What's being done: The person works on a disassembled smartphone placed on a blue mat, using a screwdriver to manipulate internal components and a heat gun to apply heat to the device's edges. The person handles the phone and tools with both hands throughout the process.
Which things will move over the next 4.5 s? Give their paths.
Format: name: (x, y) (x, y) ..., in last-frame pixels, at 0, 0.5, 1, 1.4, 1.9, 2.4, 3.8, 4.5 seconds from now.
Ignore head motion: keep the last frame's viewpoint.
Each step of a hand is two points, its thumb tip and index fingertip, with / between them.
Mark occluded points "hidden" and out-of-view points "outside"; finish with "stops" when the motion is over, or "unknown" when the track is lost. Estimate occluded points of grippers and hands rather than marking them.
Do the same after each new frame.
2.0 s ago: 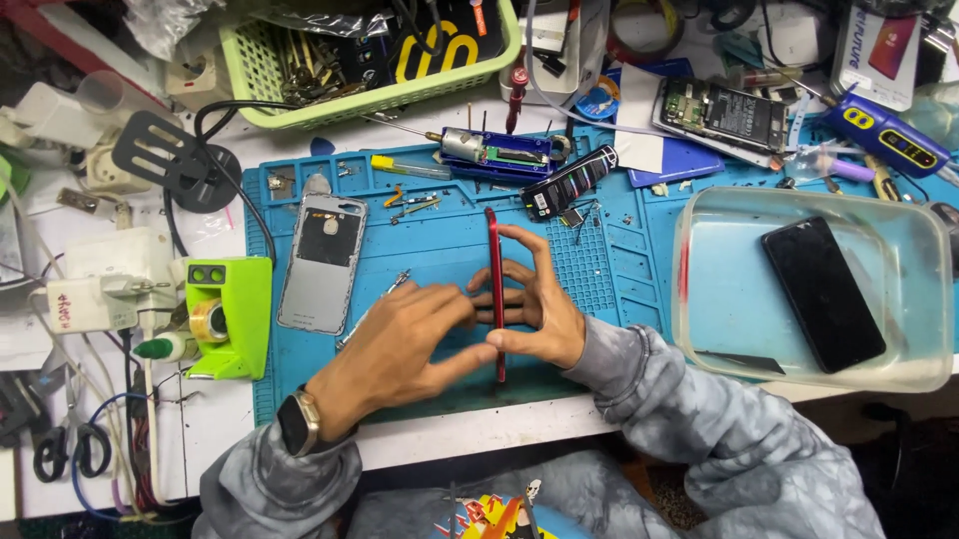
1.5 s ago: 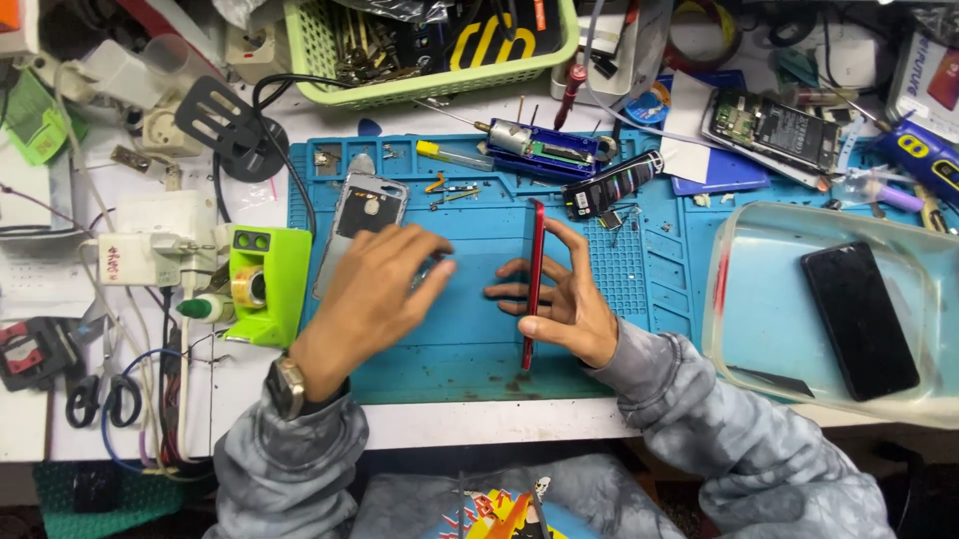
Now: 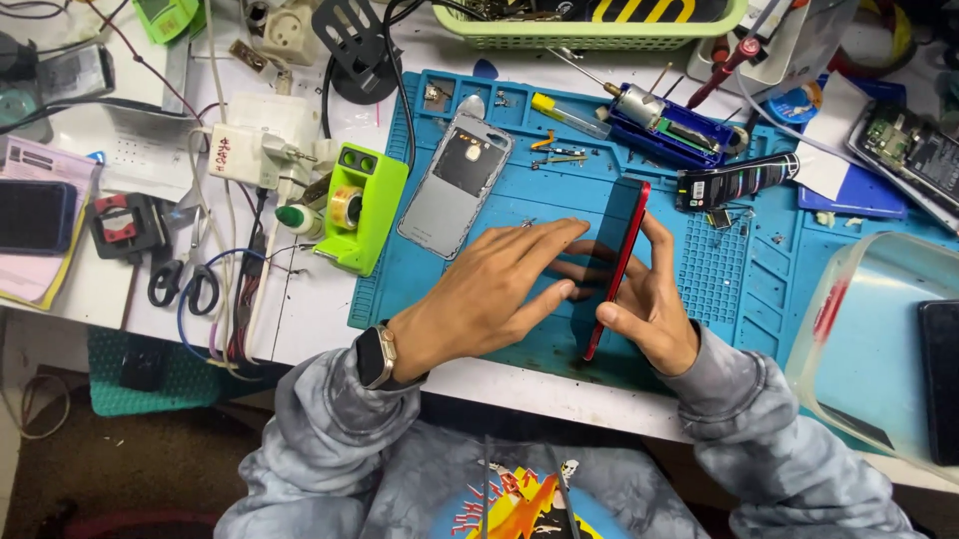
red smartphone: (617, 271) (656, 292) (691, 311) (692, 315) (692, 315) (694, 317) (727, 306) (795, 327)
blue rotary tool with yellow buttons: (665, 124) (665, 124) (665, 124) (675, 122) (693, 95) (658, 140) (629, 166) (629, 166)
blue plastic half shell: (659, 147) (659, 147) (659, 147) (668, 144) (707, 116) (704, 130) (687, 128) (687, 128)
left hand: (568, 286)/(588, 225) (515, 273)/(529, 231) (599, 205)/(627, 158) (632, 195)/(665, 159) (618, 182)/(686, 155) (637, 214)/(684, 185) (657, 256)/(664, 250) (844, 210)/(883, 208)
right hand: (596, 311)/(632, 205) (636, 332)/(662, 231) (680, 350)/(699, 259) (682, 357)/(706, 259) (678, 360)/(704, 260) (682, 360)/(705, 260) (708, 337)/(749, 257) (764, 345)/(850, 292)

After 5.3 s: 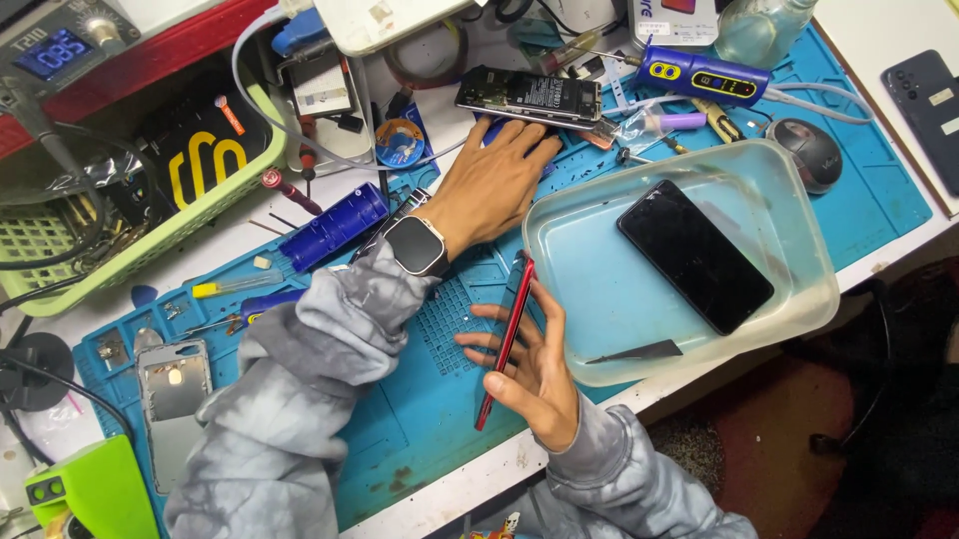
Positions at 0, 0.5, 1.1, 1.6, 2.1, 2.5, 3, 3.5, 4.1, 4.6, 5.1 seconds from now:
red smartphone: (505, 341) (508, 339) (502, 345) (446, 384) (328, 379) (340, 361) (339, 369) (342, 365) (352, 349) (344, 370) (341, 373)
opened phone with exposed battery: (529, 94) (540, 63) (531, 66) stops
thin metal pry tool: (595, 136) (597, 131) (569, 139) (319, 375) (179, 412) (239, 436) (274, 471) (289, 509) (289, 488) (261, 505) (271, 498)
left hand: (538, 173)/(555, 147) (581, 141)/(594, 99) (557, 143)/(554, 151) (311, 362)/(312, 358) (204, 419)/(218, 399) (265, 432)/(269, 406) (311, 454)/(319, 453) (310, 448)/(322, 467) (320, 456)/(331, 467) (300, 475)/(308, 502) (309, 468)/(314, 494)
right hand: (486, 378)/(526, 281) (492, 379)/(523, 279) (486, 387)/(519, 282) (448, 427)/(447, 324) (329, 410)/(311, 332) (338, 372)/(321, 314) (335, 381)/(323, 309) (343, 380)/(333, 305) (345, 378)/(358, 284) (343, 385)/(339, 307) (335, 391)/(335, 308)

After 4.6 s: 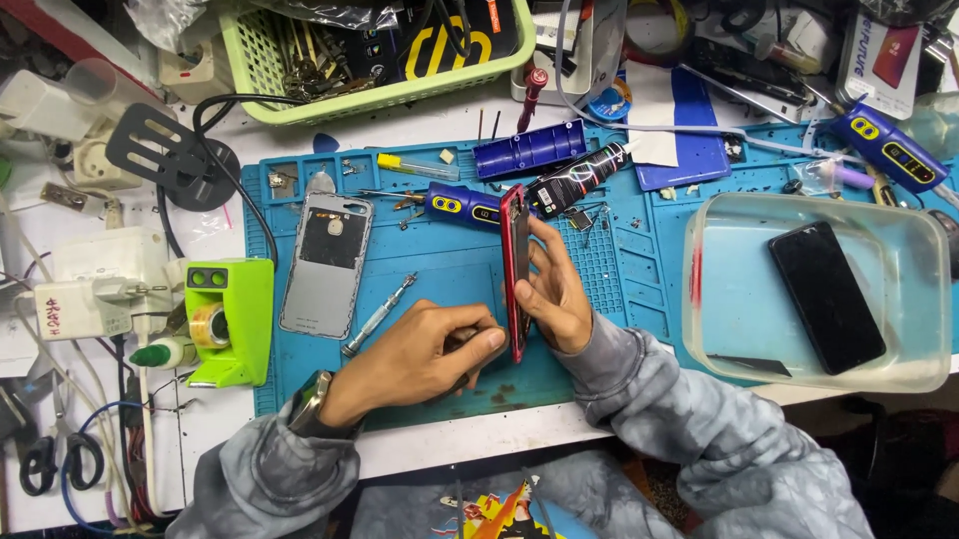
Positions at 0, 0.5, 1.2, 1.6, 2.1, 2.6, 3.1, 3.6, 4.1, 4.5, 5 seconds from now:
red smartphone: (515, 273) (511, 273) (493, 290) (496, 288) (499, 286) (498, 285) (482, 302) (478, 332) (507, 324) (508, 330) (515, 329)
thin metal pry tool: (468, 346) (465, 348) (463, 351) (462, 350) (455, 381) (454, 385) (426, 368) (375, 314) (414, 287) hidden hidden
left hand: (501, 335)/(493, 363) (497, 336)/(488, 362) (499, 346)/(487, 374) (500, 343)/(484, 374) (495, 350)/(480, 374) (496, 351)/(487, 370) (469, 329)/(459, 351) (397, 256)/(406, 282) (416, 277)/(431, 286) (418, 280)/(445, 289) (405, 278)/(442, 292)
right hand: (519, 282)/(525, 217) (510, 285)/(520, 216) (495, 298)/(492, 234) (501, 295)/(494, 236) (502, 293)/(498, 234) (501, 293)/(498, 232) (478, 323)/(477, 236) (482, 369)/(462, 275) (514, 349)/(454, 303) (513, 352)/(451, 314) (523, 341)/(479, 344)

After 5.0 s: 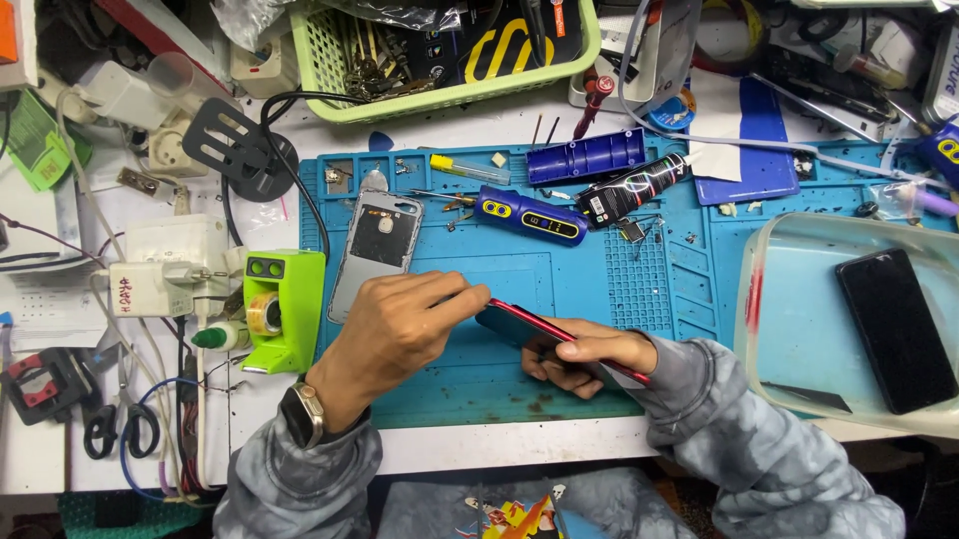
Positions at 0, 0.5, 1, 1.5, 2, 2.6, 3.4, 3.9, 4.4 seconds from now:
red smartphone: (559, 340) (563, 339) (558, 345) (564, 344) (562, 353) (572, 362) (563, 358) stops
thin metal pry tool: hidden hidden hidden hidden hidden hidden (601, 381) (586, 396) (570, 386)
left hand: (458, 284)/(493, 300) (454, 277)/(481, 299) (451, 287)/(477, 311) (486, 301)/(482, 324) (508, 320)/(513, 329) (592, 375)/(583, 368) (645, 407)/(635, 388) (646, 422)/(636, 389) (634, 405)/(608, 401)
right hand: (568, 353)/(520, 352) (561, 345)/(531, 362) (558, 350)/(538, 366) (547, 348)/(521, 365) (558, 318)/(511, 350) (561, 322)/(491, 343) (549, 327)/(504, 365) (548, 331)/(509, 375) (547, 323)/(514, 374)

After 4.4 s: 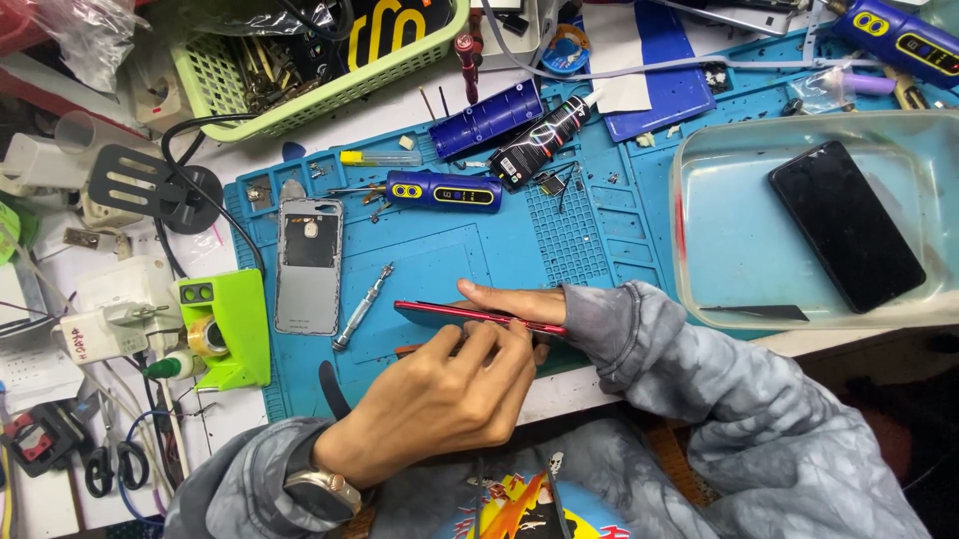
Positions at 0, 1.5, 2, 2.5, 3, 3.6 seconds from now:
thin metal pry tool: (457, 343) (408, 320) (399, 316) (383, 311) (376, 313) hidden
left hand: (521, 350)/(502, 352) (381, 317)/(397, 304) (376, 311)/(378, 308) (360, 308)/(375, 306) (348, 302)/(377, 299) (356, 299)/(372, 303)
right hand: (454, 288)/(440, 345) (450, 308)/(481, 355) (457, 307)/(488, 356) (466, 298)/(481, 353) (482, 302)/(479, 337) (485, 306)/(478, 346)

